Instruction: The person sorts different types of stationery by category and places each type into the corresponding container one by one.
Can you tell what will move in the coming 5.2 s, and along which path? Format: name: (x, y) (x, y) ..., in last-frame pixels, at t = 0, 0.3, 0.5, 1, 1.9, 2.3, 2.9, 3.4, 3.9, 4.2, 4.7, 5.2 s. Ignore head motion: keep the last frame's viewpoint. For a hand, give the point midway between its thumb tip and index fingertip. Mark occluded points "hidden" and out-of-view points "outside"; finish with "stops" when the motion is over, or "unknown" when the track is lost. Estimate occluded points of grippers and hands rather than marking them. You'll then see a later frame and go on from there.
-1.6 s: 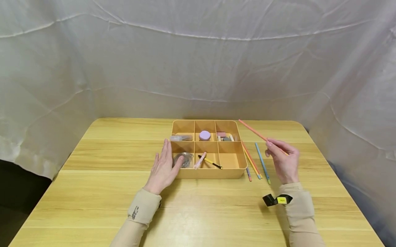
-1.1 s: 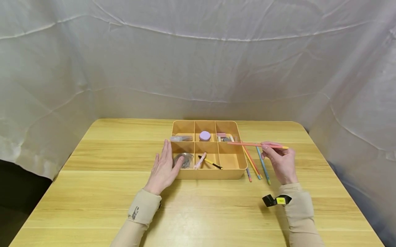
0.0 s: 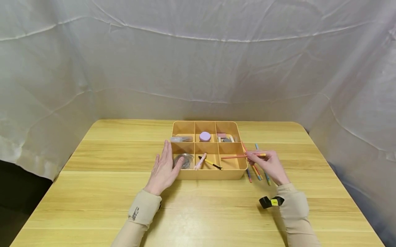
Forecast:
coral pencil with yellow end: (244, 156) (243, 158) (242, 158) (237, 163) stops
blue pencil with yellow end: (263, 164) (263, 164) (263, 164) (263, 164) (263, 163) (262, 163) (264, 163) (267, 161) (269, 158) (272, 144) (275, 140) (270, 138)
right hand: (249, 155) (247, 156) (247, 156) (265, 150) (264, 168) (265, 168) (266, 168) (268, 165) (269, 160) (275, 149) (279, 143) (278, 143)

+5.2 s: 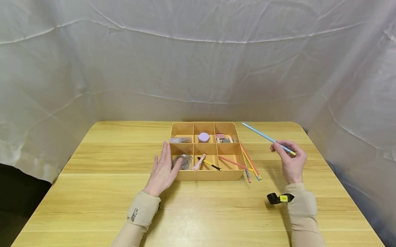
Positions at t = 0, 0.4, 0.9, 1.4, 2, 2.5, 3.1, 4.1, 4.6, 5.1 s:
blue pencil with yellow end: (269, 138) (261, 143) (255, 149) (249, 153) (244, 157) (242, 159) (237, 164) stops
right hand: (276, 143) (269, 146) (263, 149) (254, 154) (246, 158) (246, 159) (258, 157) (258, 171) stops

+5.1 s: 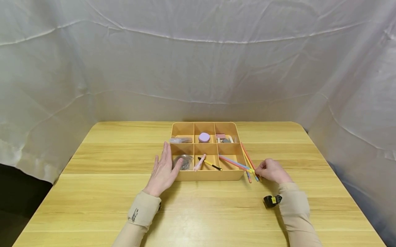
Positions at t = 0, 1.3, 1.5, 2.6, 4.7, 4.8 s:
coral pencil with blue end: (250, 161) (251, 160) (252, 160) (254, 142) (239, 163) (239, 163)
right hand: (258, 173) (257, 175) (257, 174) (262, 155) (249, 167) (250, 169)

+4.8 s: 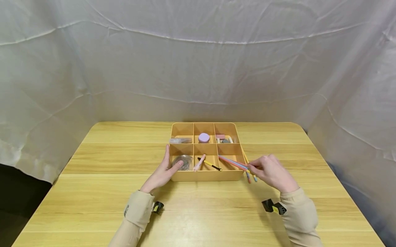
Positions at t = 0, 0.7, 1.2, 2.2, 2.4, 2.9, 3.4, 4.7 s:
yellow pencil with blue end: (247, 162) (247, 162) (247, 162) (247, 162) (247, 162) (248, 162) (248, 161) (252, 153)
right hand: (249, 169) (256, 157) (255, 171) (255, 173) (255, 173) (254, 174) (254, 175) (257, 166)

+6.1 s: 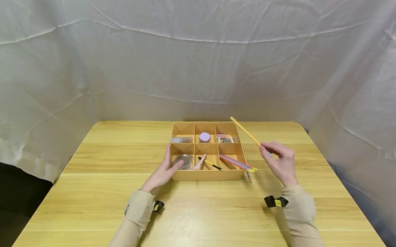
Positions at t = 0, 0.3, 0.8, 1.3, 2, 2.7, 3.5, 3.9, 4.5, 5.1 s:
yellow pencil with blue end: (251, 137) (251, 142) (247, 151) (246, 156) (244, 159) (242, 161) stops
right hand: (262, 147) (261, 150) (256, 158) (253, 162) (250, 162) (248, 165) (254, 158) (254, 169) (253, 173) (251, 174)

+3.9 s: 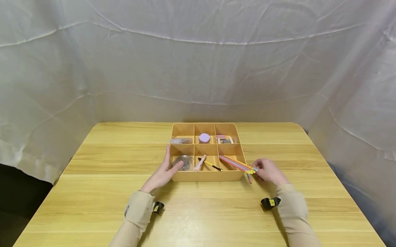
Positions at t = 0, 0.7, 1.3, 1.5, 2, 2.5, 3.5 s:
lavender pencil with coral end: (248, 174) (248, 174) (249, 173) (249, 171) (249, 163) (253, 146) (240, 161)
right hand: (254, 170) (253, 174) (251, 175) (251, 175) (253, 173) (257, 156) (247, 170)

